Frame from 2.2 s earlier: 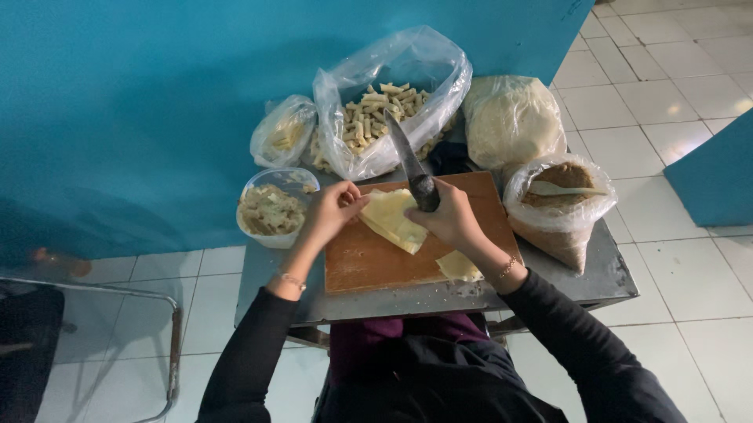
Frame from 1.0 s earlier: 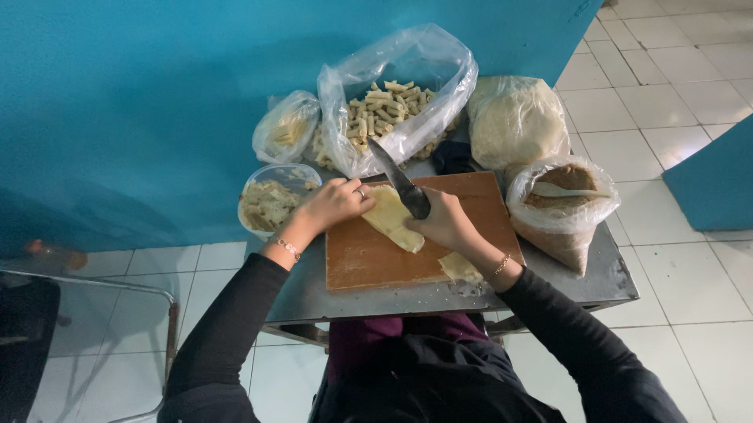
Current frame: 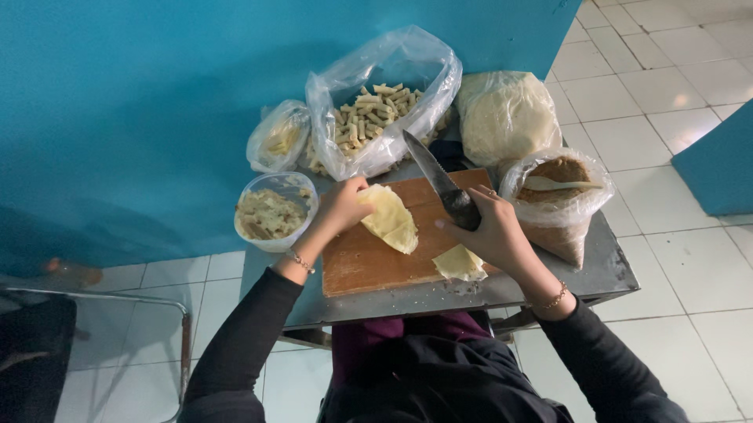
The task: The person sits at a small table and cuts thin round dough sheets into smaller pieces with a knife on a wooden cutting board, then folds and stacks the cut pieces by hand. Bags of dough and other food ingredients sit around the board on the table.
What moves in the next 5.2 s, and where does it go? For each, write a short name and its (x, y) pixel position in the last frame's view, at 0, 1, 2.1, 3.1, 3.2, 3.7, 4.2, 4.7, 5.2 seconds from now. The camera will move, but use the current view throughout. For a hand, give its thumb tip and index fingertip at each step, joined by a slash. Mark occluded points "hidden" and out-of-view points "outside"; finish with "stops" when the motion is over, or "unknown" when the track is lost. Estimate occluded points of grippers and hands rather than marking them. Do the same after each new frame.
kitchen knife with black handle: (442, 183) (398, 242) (395, 243) (406, 251) (406, 252) (411, 261) (422, 274) (358, 248) (363, 253)
stack of yellow dough sheets: (389, 219) (379, 235) (383, 234) (384, 233) (384, 232) (385, 222) (392, 218) stops
small stack of cut dough sheets: hidden hidden hidden hidden hidden hidden (347, 238) (328, 273) (388, 217)
left hand: (373, 206)/(365, 193) (359, 235)/(367, 208) (361, 242)/(381, 223) (366, 242)/(386, 220) (366, 239)/(386, 214) (371, 235)/(348, 222) (345, 235)/(334, 226) (311, 257)/(328, 237) (388, 198)/(397, 194)
right hand: (439, 225)/(459, 203) (417, 278)/(409, 234) (414, 273)/(400, 235) (426, 288)/(419, 250) (427, 291)/(420, 254) (436, 307)/(434, 279) (443, 311)/(431, 266) (383, 281)/(362, 244) (381, 293)/(363, 252)

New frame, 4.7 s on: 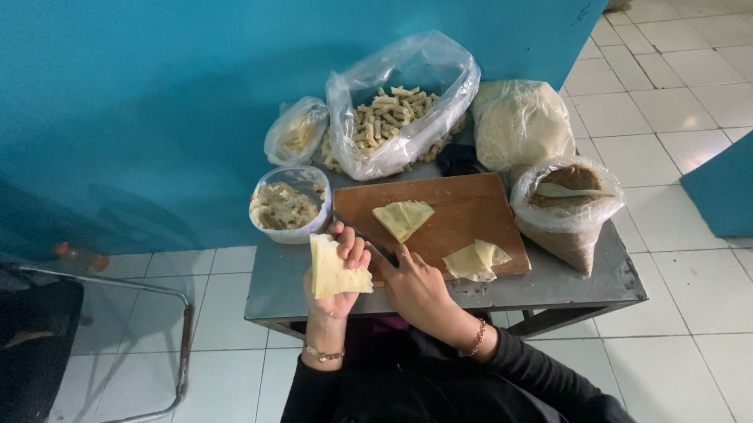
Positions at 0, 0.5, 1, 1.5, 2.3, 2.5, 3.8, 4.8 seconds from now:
stack of yellow dough sheets: (402, 219) (407, 220) (404, 219) (406, 221) (405, 207) (327, 220) (302, 272) (302, 272)
small stack of cut dough sheets: (338, 268) (398, 217) (400, 214) hidden hidden hidden hidden hidden
thin dough wedge: (467, 262) (467, 262) (467, 262) (467, 262) (467, 262) (467, 262) (467, 262) (441, 260)
thin dough wedge: (494, 254) (494, 254) (494, 254) (494, 254) (494, 254) (494, 254) (494, 254) (479, 246)
left hand: (322, 251)/(339, 232) (399, 198)/(408, 195) (399, 198)/(406, 199) (399, 217)/(409, 199) (405, 219)/(414, 182) (331, 222)/(323, 192) (441, 282)/(434, 258) (421, 256)/(433, 242)
right hand: (389, 280)/(371, 242) (387, 292)/(372, 249) (386, 291)/(370, 251) (385, 293)/(369, 250) (387, 292)/(370, 248) (386, 289)/(372, 247) (461, 185)/(451, 168) (489, 244)/(490, 238)

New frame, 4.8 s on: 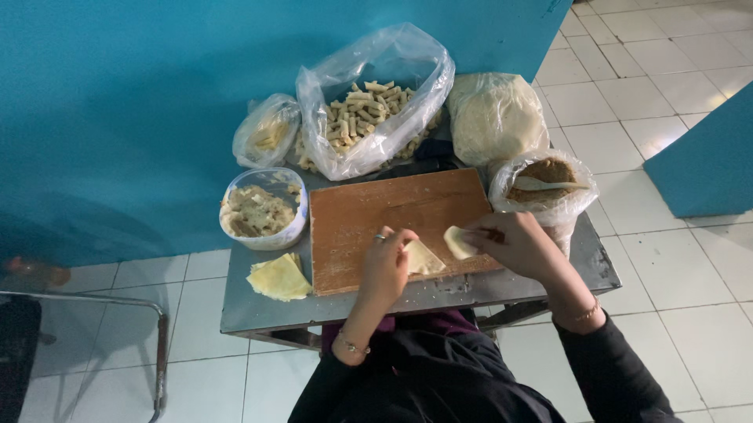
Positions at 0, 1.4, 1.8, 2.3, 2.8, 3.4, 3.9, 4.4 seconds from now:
small stack of cut dough sheets: hidden hidden hidden (381, 271) (397, 275) (358, 276) (319, 259) (350, 255)
thin dough wedge: hidden hidden hidden hidden hidden (419, 203) (365, 254) (376, 251)
left hand: (402, 253)/(414, 238) (288, 284)/(267, 266) (288, 274)/(278, 274) (378, 264)/(371, 257) (400, 286)/(387, 237) (347, 281)/(338, 236) (316, 263)/(297, 243) (337, 260)/(329, 239)
right hand: (469, 238)/(470, 232) (485, 248)/(494, 216) (462, 261)/(464, 241) (393, 302)/(391, 280) (412, 269)/(410, 262) (432, 194)/(427, 191) (389, 268)/(381, 265) (395, 268)/(387, 260)

